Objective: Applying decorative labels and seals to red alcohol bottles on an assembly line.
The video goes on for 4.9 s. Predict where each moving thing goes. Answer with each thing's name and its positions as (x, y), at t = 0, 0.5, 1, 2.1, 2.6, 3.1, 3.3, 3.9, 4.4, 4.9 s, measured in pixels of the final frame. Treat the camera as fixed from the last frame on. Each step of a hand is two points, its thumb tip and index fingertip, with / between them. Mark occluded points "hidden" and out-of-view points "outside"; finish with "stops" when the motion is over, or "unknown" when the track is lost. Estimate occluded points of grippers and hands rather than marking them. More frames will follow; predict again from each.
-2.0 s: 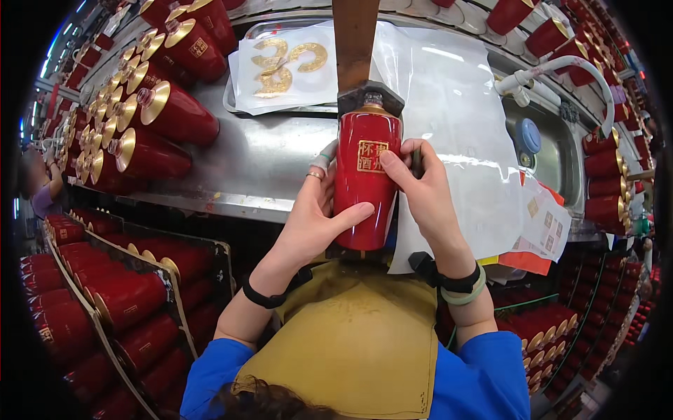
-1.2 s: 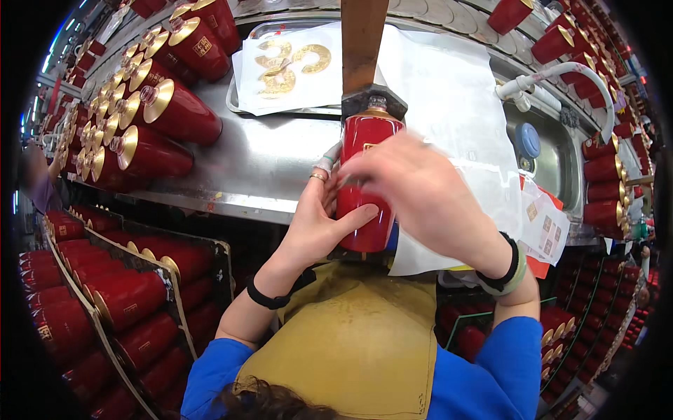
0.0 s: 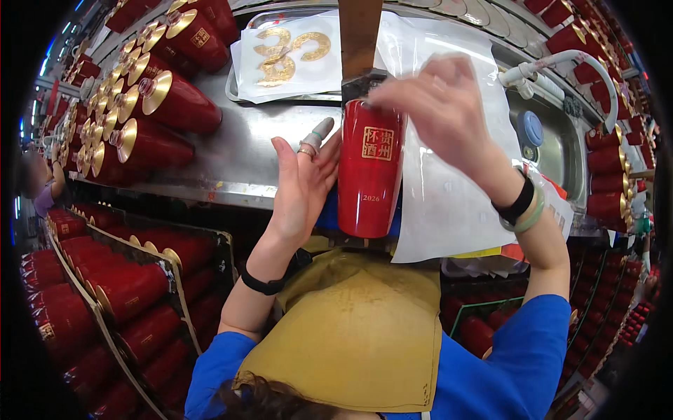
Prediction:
red bottle with gold shoulder and square gold label: (371, 166) (371, 161) (377, 162) (176, 147) (186, 66) (180, 70) stops
plain red bottle with gold shoulder: (182, 103) (182, 103) (182, 103) (193, 90) (273, 138) (277, 145) (270, 156) (295, 149) (292, 123) (291, 128)
gold C-shaped decal: (313, 45) (313, 45) (313, 45) (313, 45) (313, 45) (313, 45) (308, 47) (357, 27) (379, 49) (423, 102)
dark green flat scraper: (363, 89) (371, 134) (378, 179) hidden (297, 131) hidden hidden hidden hidden (470, 128)
left hand: (272, 132)/(331, 124) (269, 134)/(336, 126) (317, 118)/(359, 123) (193, 128)/(154, 135) (206, 51)/(167, 63) (199, 90)/(208, 67) (287, 182)/(261, 107) (318, 162)/(290, 112) (341, 164)/(276, 85) (308, 138)/(277, 91)
right hand: (394, 121)/(384, 112) (378, 186)/(360, 178) (402, 167)/(389, 160) (191, 69)/(192, 52) (271, 135)/(258, 113) (393, 12)/(382, 3) (342, 49)/(326, 45) (368, 25)/(372, 10) outside (435, 76)/(431, 103)

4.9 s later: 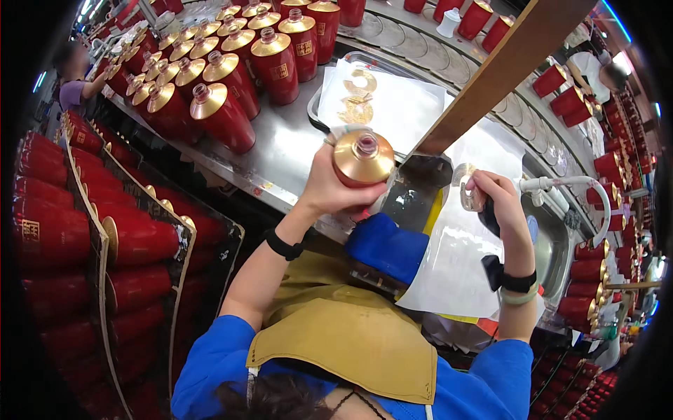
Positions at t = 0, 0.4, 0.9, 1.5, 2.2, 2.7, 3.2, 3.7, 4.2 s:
plain red bottle with gold shoulder: (363, 168) (367, 165) (366, 171) (366, 179) (369, 177) stops
gold C-shaped decal: (466, 187) (469, 186) (456, 187) (438, 176) (411, 167) (384, 174) stops
dark green flat scraper: (489, 214) (475, 230) (463, 226) (456, 214) (446, 204) (421, 210) (425, 196) (422, 205) (420, 205)
left hand: (378, 183)/(363, 133) (326, 111)/(376, 127) (385, 193)/(367, 132) (380, 222)/(372, 129) (365, 223)/(343, 150) (355, 180)/(332, 140) (360, 175)/(341, 142) stops
right hand: (478, 169)/(467, 187) (475, 190)/(466, 184) (451, 193)/(452, 184) (435, 187)/(440, 163) (400, 190)/(412, 154) (384, 196)/(403, 166) (403, 166)/(394, 167) (391, 189)/(402, 164) (391, 186)/(408, 161)

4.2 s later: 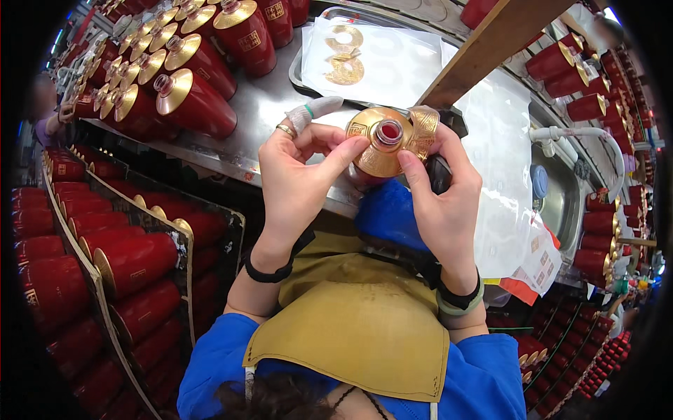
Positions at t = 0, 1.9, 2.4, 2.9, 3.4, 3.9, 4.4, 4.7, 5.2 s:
plain red bottle with gold shoulder: (381, 148) (382, 145) (380, 148) (382, 145) (382, 139) (379, 134) (378, 133) (379, 142) (385, 134)
gold C-shaped decal: (396, 142) (395, 136) (390, 136) (394, 136) (389, 131) (386, 128) (384, 127) (381, 133) (388, 127)
dark green flat scraper: (439, 173) (443, 165) (442, 156) (443, 167) (442, 149) (440, 158) (440, 156) (459, 149) (425, 156)
left hand: (359, 144)/(337, 105) (365, 144)/(331, 91) (362, 132)/(357, 103) (396, 172)/(359, 128) (398, 168)/(384, 120) (404, 155)/(358, 104) (402, 157)/(345, 110) (397, 168)/(370, 115) (397, 163)/(371, 111)
right hand: (403, 155)/(418, 124) (405, 152)/(422, 109) (402, 155)/(413, 108) (400, 154)/(420, 120) (404, 135)/(408, 113) (406, 137)/(412, 127) (410, 132)/(416, 133) (422, 130)/(441, 111) (382, 148)/(411, 103)

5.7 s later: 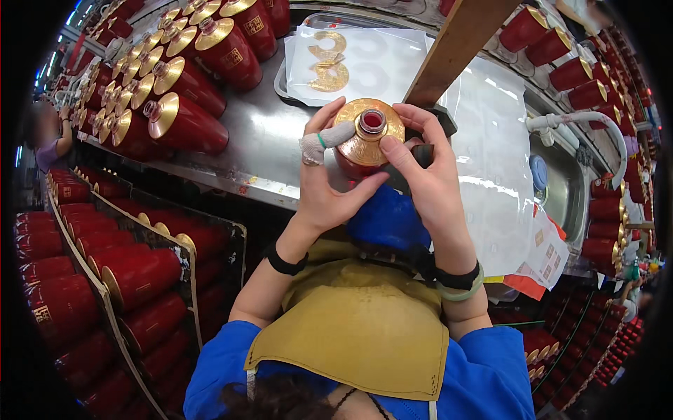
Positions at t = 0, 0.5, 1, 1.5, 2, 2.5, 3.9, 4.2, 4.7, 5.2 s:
plain red bottle with gold shoulder: (367, 140) (367, 138) (367, 137) (366, 138) (367, 137) (366, 137) (372, 145) (371, 151) (374, 155) (367, 149)
gold C-shaped decal: (369, 132) (368, 132) (368, 132) (367, 132) (368, 131) (367, 131) (375, 140) (374, 145) (378, 150) (372, 144)
dark green flat scraper: (422, 155) (427, 161) (422, 162) (421, 160) (413, 162) (416, 163) hidden (399, 185) (413, 161) (440, 135)
left hand: (382, 173)/(351, 120) (371, 169)/(365, 156) (376, 169)/(363, 153) (374, 169)/(367, 155) (343, 139)/(346, 104) (348, 144)/(346, 106) (394, 173)/(354, 111) (391, 184)/(363, 109) (353, 133)/(379, 111) (388, 184)/(347, 116)
right hand: (384, 140)/(394, 111) (396, 134)/(395, 111) (383, 141)/(391, 112) (379, 146)/(391, 114) (359, 161)/(394, 114) (365, 158)/(393, 113) (401, 210)/(379, 199) (405, 220)/(383, 217) (366, 167)/(383, 123) (422, 156)/(417, 117)

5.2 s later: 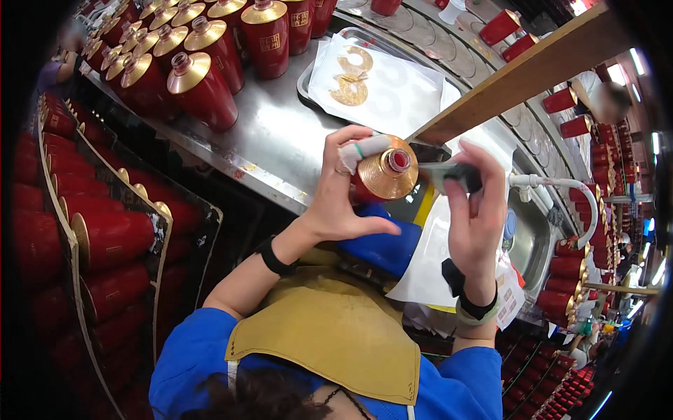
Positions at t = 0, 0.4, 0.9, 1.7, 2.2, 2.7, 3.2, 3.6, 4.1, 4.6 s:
plain red bottle with gold shoulder: (383, 171) (390, 180) (382, 179) (382, 180) (385, 179) (385, 179) (387, 178) (382, 176) (385, 179) (371, 186)
gold C-shaped decal: (388, 168) (394, 176) (389, 174) (389, 175) (392, 174) (391, 174) (393, 174) (388, 172) (391, 176) (376, 180)
dark green flat scraper: (452, 176) (423, 194) hidden hidden hidden hidden (380, 237) (397, 204) (405, 198) (390, 219)
left hand: (393, 207)/(374, 137) (407, 196)/(379, 150) (398, 209)/(387, 151) (395, 209)/(384, 149) (399, 204)/(382, 148) (401, 204)/(374, 148) (398, 203)/(377, 150) (394, 199)/(376, 153) (395, 207)/(375, 152) (381, 217)/(375, 157)
right hand: (432, 190)/(439, 157) (403, 226)/(392, 216) (413, 221)/(399, 215) (409, 220)/(398, 218) (410, 218)/(397, 216) (398, 230)/(386, 228) (399, 236)/(384, 228) (404, 230)/(392, 221) (410, 229)/(396, 220) (418, 225)/(406, 220)

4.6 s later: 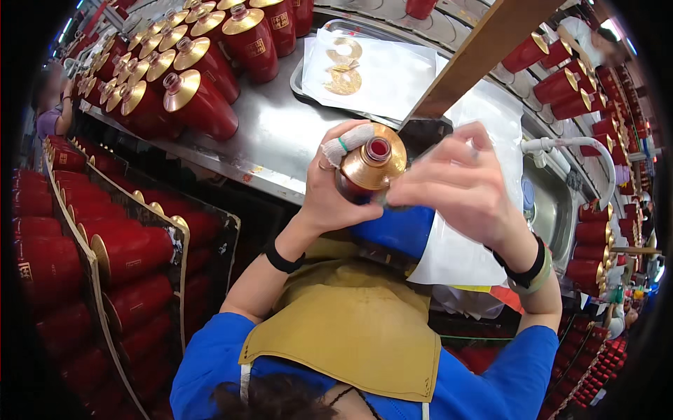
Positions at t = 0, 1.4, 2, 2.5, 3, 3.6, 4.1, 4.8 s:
dark green flat scraper: (391, 193) (364, 91) (361, 94) (406, 163) (408, 154) (418, 153) (401, 98) (418, 147)
left hand: (387, 196)/(368, 135) (391, 189)/(365, 139) (395, 188)/(367, 136) (392, 188)/(364, 128) (389, 192)/(370, 128) (395, 180)/(371, 130) (397, 181)/(363, 137) (402, 180)/(348, 134)
right hand: (422, 197)/(407, 193) (369, 107)/(346, 91) (377, 108)/(357, 89) (413, 201)/(401, 193) (419, 185)/(410, 186) (425, 188)/(416, 182) (406, 92)/(400, 70) (419, 130)/(423, 120)

